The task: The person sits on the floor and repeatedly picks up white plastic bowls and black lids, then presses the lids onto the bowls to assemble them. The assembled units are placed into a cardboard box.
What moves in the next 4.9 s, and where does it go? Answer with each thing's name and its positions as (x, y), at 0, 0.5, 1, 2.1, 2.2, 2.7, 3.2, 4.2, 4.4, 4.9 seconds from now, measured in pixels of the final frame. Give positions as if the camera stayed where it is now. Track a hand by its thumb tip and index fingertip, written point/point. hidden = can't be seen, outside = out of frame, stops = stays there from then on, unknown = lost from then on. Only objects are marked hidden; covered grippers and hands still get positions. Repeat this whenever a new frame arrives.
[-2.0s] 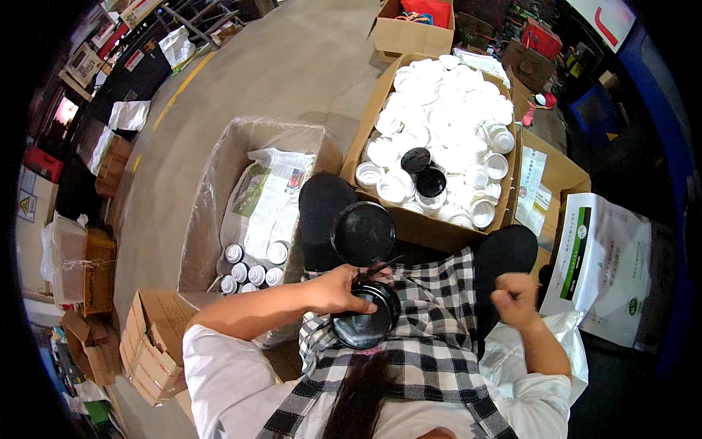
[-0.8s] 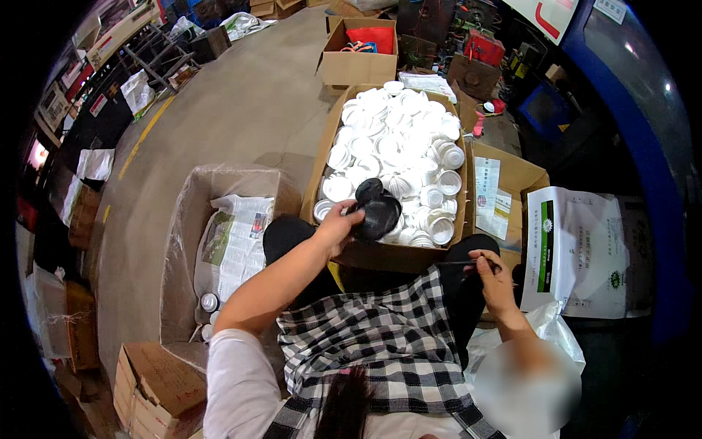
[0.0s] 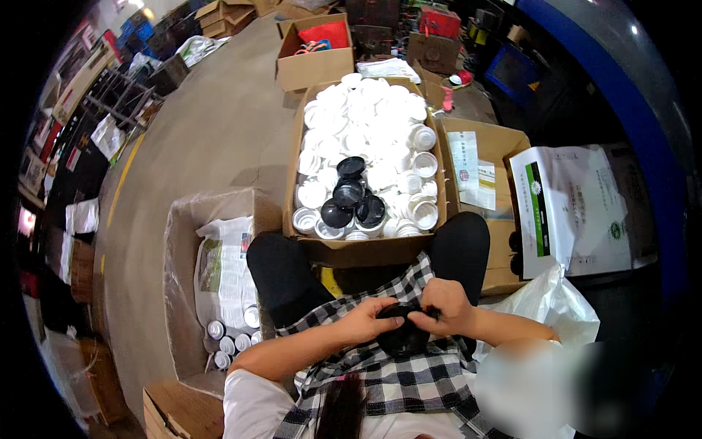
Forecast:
black plastic lid: (403, 329) (378, 259) (331, 214) stops
black plastic lid: (516, 241) (516, 241) (516, 241) (516, 241) (516, 241) (516, 241) (499, 254) (420, 133) (357, 211) (338, 268)
black plastic lid: (518, 264) (518, 264) (518, 264) hidden hidden (511, 268) (509, 281) (400, 179) (319, 223) hidden
thin black plastic sprue: (432, 313) (558, 309) hidden hidden hidden hidden hidden hidden hidden hidden
left hand: (402, 323)/(407, 316) (362, 266)/(375, 247) (332, 210)/(319, 188) (303, 198)/(298, 184) (300, 198)/(294, 186) (293, 198)/(291, 187) (298, 195)/(295, 184) (312, 209)/(309, 201) (327, 235)/(314, 211) (335, 267)/(319, 248)
right hand: (413, 314)/(421, 304) (566, 283)/(565, 278) (555, 257)/(559, 253) (511, 249)/(510, 254) (511, 255)/(512, 258) (504, 272)/(515, 266) (492, 269)/(497, 270) (432, 150)/(423, 150) (385, 195)/(366, 199) (364, 298)/(352, 279)

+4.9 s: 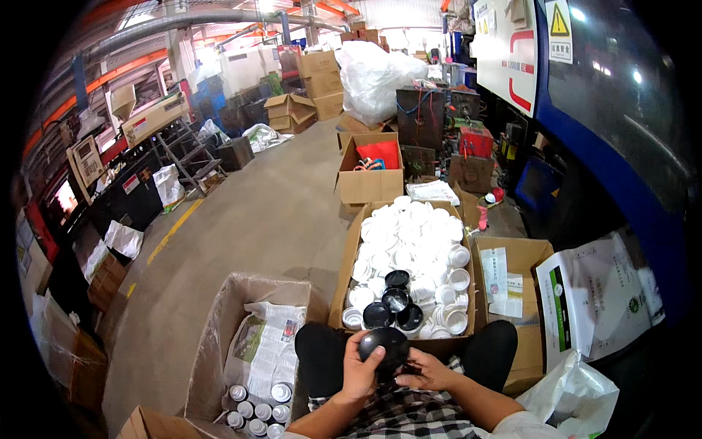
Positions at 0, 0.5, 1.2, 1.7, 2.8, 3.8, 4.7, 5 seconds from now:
black plastic lid: (384, 349) (392, 373) (417, 378) (477, 394) (391, 296) (395, 307) (399, 301) (397, 298)
black plastic lid: hidden hidden (407, 380) (486, 396) (366, 294) stops
white plastic bowl: hidden hidden (453, 314) (453, 314) (449, 306) (399, 299) (402, 304) (395, 308)
left hand: (382, 348)/(370, 334) (391, 364)/(392, 351) (412, 384)/(417, 377) (460, 408)/(485, 400) (365, 283)/(396, 286) (383, 291)/(408, 295) (408, 315)/(403, 297) (380, 297)/(389, 297)
right hand: (400, 377)/(392, 362) (393, 398)/(406, 389) (433, 360)/(431, 351) (562, 379)/(558, 369) (458, 305)/(461, 298) (406, 318)/(409, 295) (416, 303)/(422, 290) (413, 293)/(406, 298)

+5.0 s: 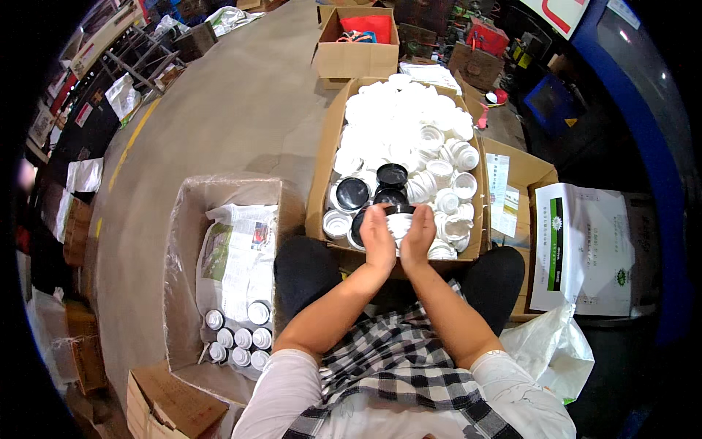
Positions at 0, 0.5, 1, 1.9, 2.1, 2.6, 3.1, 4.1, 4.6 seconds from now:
black plastic lid: (366, 226) (366, 226) (366, 226) (366, 226) (366, 226) (366, 226) (372, 232) (424, 271) (420, 280)
black plastic lid: (399, 210) (392, 199) (221, 292) (240, 317) (238, 318) hidden hidden hidden hidden
white plastic bowl: (399, 227) (393, 210) (221, 289) (239, 316) (237, 316) hidden hidden hidden hidden
white plastic bowl: hidden hidden (444, 225) (484, 223) (479, 221) (455, 286) (434, 330) (467, 268) (451, 286)
left hand: (377, 207)/(387, 206) (401, 203)/(383, 194) (208, 294)/(217, 297) (240, 316)/(242, 330) (245, 322)/(237, 317) (234, 289)/(224, 286) (372, 231)/(361, 206) (396, 257)/(421, 245) (379, 270)/(409, 253)
right hand: (420, 206)/(409, 209) (422, 193)/(408, 193) (445, 232)/(454, 222) (497, 224)/(496, 216) (492, 220)/(491, 211) (463, 269)/(458, 267) (440, 343)/(429, 312) (468, 278)/(473, 244) (431, 309)/(468, 266)

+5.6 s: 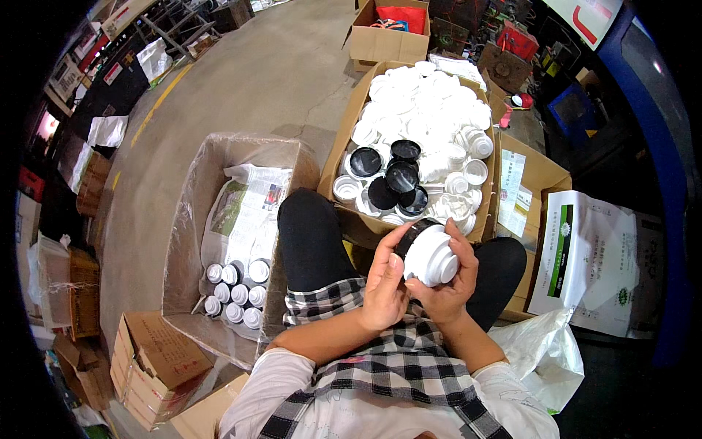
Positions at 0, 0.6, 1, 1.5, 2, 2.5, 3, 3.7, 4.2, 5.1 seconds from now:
black plastic lid: (419, 244) (423, 235) (416, 218) (233, 226) (238, 283) (219, 277) hidden hidden hidden hidden
black plastic lid: (383, 193) (383, 193) (383, 193) (383, 193) (379, 189) (374, 184) (368, 177) (386, 219) (385, 232) (388, 244)
white plastic bowl: (432, 256) (425, 250) (419, 229) (233, 229) (236, 282) (216, 275) hidden hidden hidden hidden
white plastic bowl: hidden hidden hidden hidden (381, 203) (390, 203) (355, 204) (383, 256) (437, 229) (402, 258)
left hand: (393, 254)/(407, 223) (422, 258)/(415, 224) (406, 208)/(407, 215) (232, 236)/(217, 234) (226, 278)/(234, 287) (215, 269)/(217, 282) (255, 239)/(274, 224) (364, 230)/(374, 211) (350, 229)/(382, 215) (360, 251)/(381, 224)
right hand: (403, 281)/(453, 242) (462, 223)/(437, 213) (440, 211)/(426, 214) (383, 208)/(387, 197) (372, 202)/(382, 186) (400, 218)/(410, 207) (377, 221)/(377, 205) (405, 274)/(390, 260) (455, 253)/(443, 210) (405, 285)/(423, 246)

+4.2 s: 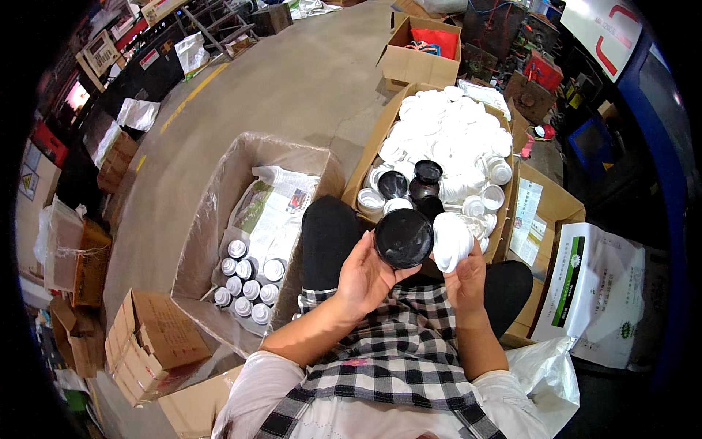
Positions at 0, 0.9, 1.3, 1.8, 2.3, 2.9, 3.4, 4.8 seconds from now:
black plastic lid: (421, 198) (421, 198) (421, 198) (421, 198) (421, 198) (427, 219) (487, 207) (404, 226)
black plastic lid: (404, 238) (406, 248) (404, 249) (418, 242) (416, 248) (276, 282) (267, 259) hidden
white plastic bowl: (451, 241) (416, 262) (415, 262) (417, 257) (415, 255) (271, 273) (266, 256) hidden
left hand: (372, 232)/(402, 223) (379, 251)/(400, 231) (392, 262)/(400, 232) (415, 248)/(411, 233) (427, 263)/(411, 243) (264, 276)/(272, 279) (259, 252)/(267, 270) (397, 250)/(396, 219)
right hand: (465, 263)/(458, 225) (416, 290)/(437, 252) (413, 289)/(434, 254) (451, 236)/(431, 231) (439, 240)/(424, 241) (445, 209)/(451, 208) (511, 208)/(507, 216) (458, 242)/(447, 222)

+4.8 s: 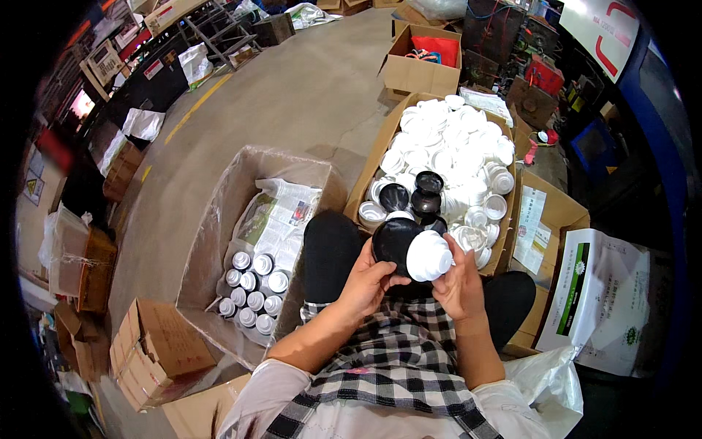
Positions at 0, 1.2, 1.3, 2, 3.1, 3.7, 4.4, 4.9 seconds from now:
black plastic lid: (397, 246) (384, 256) (383, 256) (368, 253) (260, 228) (261, 266) hidden hidden
black plastic lid: (394, 198) (394, 198) (394, 198) (394, 198) (394, 198) (398, 200) (403, 220) (364, 233)
white plastic bowl: (429, 256) (422, 269) (423, 269) (414, 269) (270, 233) (273, 268) hidden hidden
white plastic bowl: (399, 225) (399, 225) (399, 225) (399, 225) (399, 225) (404, 227) (410, 243) (411, 268)
left hand: (395, 265)/(395, 234) (382, 262)/(405, 242) (383, 263)/(405, 241) (402, 282)/(399, 248) (268, 239)/(259, 234) (267, 268)/(269, 273) (260, 236)/(260, 236) (348, 232)/(376, 225)
right hand: (457, 256)/(446, 236) (408, 294)/(446, 249) (406, 294)/(445, 249) (397, 298)/(433, 250) (412, 221)/(419, 210) (414, 219)/(409, 211) (424, 238)/(421, 228) (422, 260)/(424, 253)

